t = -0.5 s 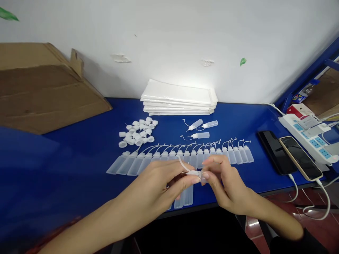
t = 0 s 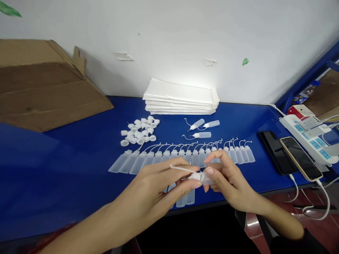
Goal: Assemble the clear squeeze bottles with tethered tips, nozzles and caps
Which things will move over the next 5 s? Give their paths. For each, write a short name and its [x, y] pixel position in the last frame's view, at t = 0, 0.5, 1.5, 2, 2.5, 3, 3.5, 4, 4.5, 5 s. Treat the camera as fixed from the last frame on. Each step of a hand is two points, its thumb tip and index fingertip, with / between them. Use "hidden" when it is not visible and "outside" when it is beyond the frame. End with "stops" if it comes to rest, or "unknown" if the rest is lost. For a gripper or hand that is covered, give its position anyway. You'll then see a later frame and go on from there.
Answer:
clear squeeze bottle: [208, 179] [208, 179] [210, 179] [210, 182] [213, 173] [213, 171] [214, 170] [214, 138] [218, 126] [217, 124]
white nozzle cap: [197, 176] [197, 177] [199, 178] [201, 183] [197, 173] [200, 176] [200, 177] [205, 139] [211, 127] [211, 127]
right hand: [206, 168]/[205, 165] [205, 170]/[204, 165] [208, 170]/[211, 165] [208, 172]/[211, 166] [208, 181]/[209, 173] [211, 173]/[206, 170] [215, 169]/[207, 169] [216, 135]/[216, 137] [218, 128]/[219, 125] [211, 152]/[212, 159]

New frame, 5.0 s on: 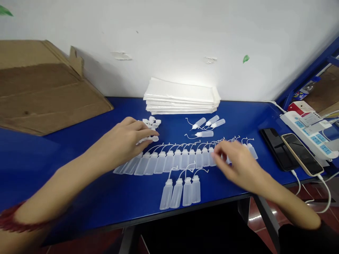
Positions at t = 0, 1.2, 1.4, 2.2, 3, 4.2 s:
clear squeeze bottle: [196, 190] [202, 187] [206, 190] [213, 168] [214, 162] [218, 162]
white nozzle cap: hidden [165, 132] [170, 136] [194, 165] [200, 161] [206, 161]
left hand: [154, 138]/[158, 136] [165, 131]/[164, 129] [168, 138]/[169, 135] [190, 166]/[192, 170] [199, 164]/[197, 171] [207, 156]/[191, 182]
right hand: [215, 151]/[217, 158] [199, 189]/[209, 190] [203, 191]/[212, 194] [209, 169]/[207, 178] [206, 164]/[204, 168] [209, 162]/[212, 171]

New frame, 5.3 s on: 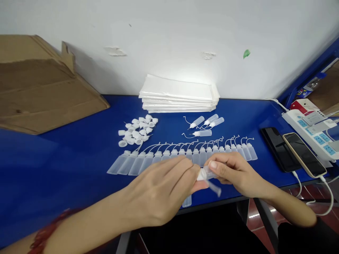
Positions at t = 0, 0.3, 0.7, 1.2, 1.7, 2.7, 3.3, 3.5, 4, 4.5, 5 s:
clear squeeze bottle: [211, 172] [212, 168] [214, 174] [208, 133] [207, 121] [208, 127] stops
clear squeeze bottle: [187, 201] [187, 201] [187, 201] [187, 201] [187, 201] [186, 190] [189, 190] [190, 188] [189, 191] [196, 193] [203, 178]
white nozzle cap: [201, 174] [199, 170] [201, 175] [197, 133] [200, 119] [201, 123] stops
white nozzle cap: hidden hidden hidden hidden hidden [156, 139] [154, 143] [157, 150] [187, 171] [190, 171] [189, 176]
left hand: [203, 181]/[193, 188] [196, 171]/[189, 186] [200, 176]/[194, 195] [172, 141]/[174, 142] [150, 137]/[146, 138] [159, 142]/[155, 141] [156, 145]/[154, 145] [161, 153]/[159, 149] [185, 173]/[190, 164] [191, 173]/[195, 176] [189, 179]/[189, 182]
right hand: [206, 163]/[214, 180] [208, 168]/[204, 174] [213, 178]/[203, 178] [210, 136]/[204, 134] [208, 122]/[205, 119] [184, 189]/[196, 199] [188, 190]/[198, 194] [189, 189]/[195, 191] [190, 193]/[188, 193] [194, 187]/[203, 200] [201, 173]/[202, 189]

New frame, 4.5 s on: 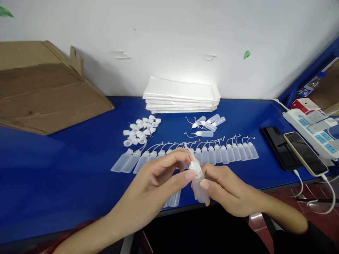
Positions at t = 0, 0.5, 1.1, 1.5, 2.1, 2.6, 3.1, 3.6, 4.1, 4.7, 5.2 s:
clear squeeze bottle: [200, 187] [206, 173] [209, 170] [211, 167] [210, 161] [212, 133] [211, 148] [211, 149] [209, 149] [232, 121] [235, 123]
white nozzle cap: [194, 168] [192, 173] [195, 174] [194, 169] [195, 164] [200, 135] [197, 149] [198, 151] [196, 152] [224, 119] [228, 122]
left hand: [195, 169]/[198, 173] [192, 176]/[192, 179] [190, 181]/[206, 177] [198, 172]/[196, 189] [198, 167]/[197, 176] [202, 140]/[201, 142] [197, 146]/[195, 161] [197, 152]/[197, 160] [198, 154]/[196, 153] [137, 126]/[138, 129] [149, 129]/[150, 127]
right hand: [197, 183]/[206, 196] [204, 170]/[205, 186] [201, 155]/[211, 176] [202, 175]/[200, 171] [201, 160]/[203, 165] [202, 129]/[209, 140] [201, 148]/[202, 153] [202, 143]/[210, 157] [199, 144]/[200, 153] [232, 122]/[229, 118] [236, 126]/[234, 123]

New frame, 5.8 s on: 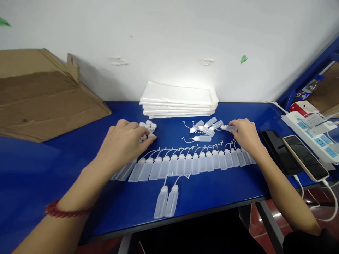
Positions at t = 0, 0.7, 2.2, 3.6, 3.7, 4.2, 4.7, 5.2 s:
clear squeeze bottle: [172, 202] [172, 202] [218, 135] [206, 162] [206, 162] [207, 159] [212, 161] [207, 159]
white nozzle cap: hidden [159, 130] [185, 141] [200, 160] stops
left hand: [155, 135]/[148, 137] [161, 131]/[158, 132] [186, 144]/[188, 143] [193, 160]/[205, 163] [193, 159]/[204, 164] [199, 161]/[199, 159] [200, 163]/[205, 163] [199, 163]/[204, 158]
right hand: [233, 128]/[228, 125] [168, 208]/[177, 187] [212, 140]/[212, 136] [206, 163]/[204, 165] [204, 162]/[206, 167] [204, 163]/[201, 163] [204, 170]/[199, 154] [200, 158]/[198, 154]

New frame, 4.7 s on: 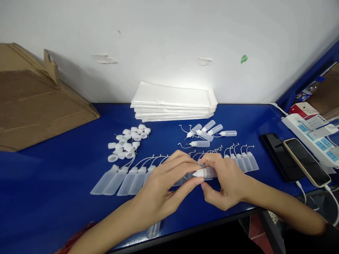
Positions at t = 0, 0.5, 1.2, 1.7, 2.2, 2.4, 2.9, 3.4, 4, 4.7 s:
clear squeeze bottle: [211, 172] [206, 171] [209, 179] [207, 178] [209, 168] [207, 166] [210, 163] [209, 165] [209, 169] [210, 162]
white nozzle cap: [200, 174] [199, 171] [201, 181] [198, 181] [191, 173] [192, 172] [193, 168] [191, 167] [193, 173] [194, 164]
left hand: [199, 176]/[205, 175] [197, 174]/[203, 169] [201, 182]/[204, 183] [198, 179]/[203, 182] [192, 175]/[199, 177] [189, 172]/[196, 171] [195, 173]/[198, 186] [191, 167]/[191, 179] [192, 172]/[195, 182] [194, 170]/[193, 188]
right hand: [203, 183]/[197, 165] [198, 170]/[196, 164] [200, 169]/[195, 170] [200, 169]/[195, 163] [201, 180]/[200, 169] [200, 171]/[200, 169] [205, 167]/[199, 161] [204, 175]/[200, 164] [204, 174]/[200, 168] [204, 169]/[203, 162]

